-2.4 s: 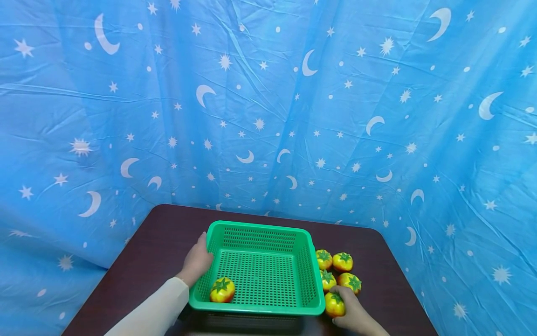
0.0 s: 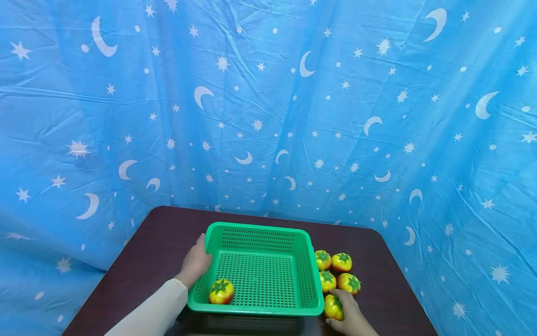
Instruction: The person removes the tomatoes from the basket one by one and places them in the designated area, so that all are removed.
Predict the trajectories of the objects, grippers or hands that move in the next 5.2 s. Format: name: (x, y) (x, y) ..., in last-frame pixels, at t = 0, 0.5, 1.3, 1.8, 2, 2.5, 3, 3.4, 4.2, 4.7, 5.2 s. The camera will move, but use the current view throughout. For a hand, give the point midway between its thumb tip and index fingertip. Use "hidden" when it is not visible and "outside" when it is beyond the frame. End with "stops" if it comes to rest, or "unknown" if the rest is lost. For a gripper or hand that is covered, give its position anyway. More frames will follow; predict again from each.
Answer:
right hand: (321, 308) (321, 308) (320, 284) (296, 256) (282, 251) (256, 249) (245, 250) (233, 250) (216, 265) (207, 273) (202, 283)

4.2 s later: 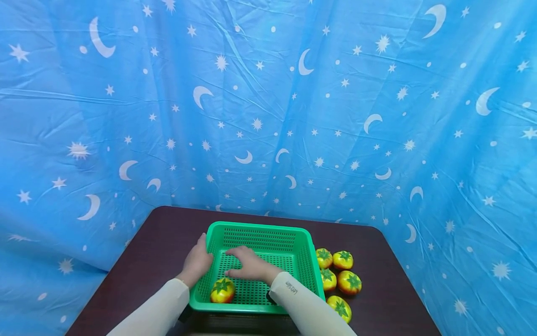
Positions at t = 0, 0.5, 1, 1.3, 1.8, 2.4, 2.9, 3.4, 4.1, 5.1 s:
yellow-red tomato: (223, 291) (223, 291) (223, 291) (221, 292) (222, 293) (228, 286) (250, 268) (273, 256) (296, 257) (328, 263)
right hand: (217, 264) (208, 272) (203, 283) (207, 291) (208, 296) (215, 289) (236, 271) (260, 257) (282, 258) (314, 263)

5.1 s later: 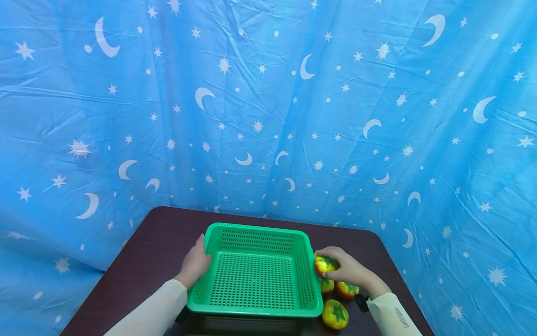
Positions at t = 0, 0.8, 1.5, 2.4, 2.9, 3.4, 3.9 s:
yellow-red tomato: (326, 266) (345, 277) (358, 289) (359, 305) (357, 310) stops
right hand: (313, 265) (333, 274) (345, 288) (346, 306) (344, 311) stops

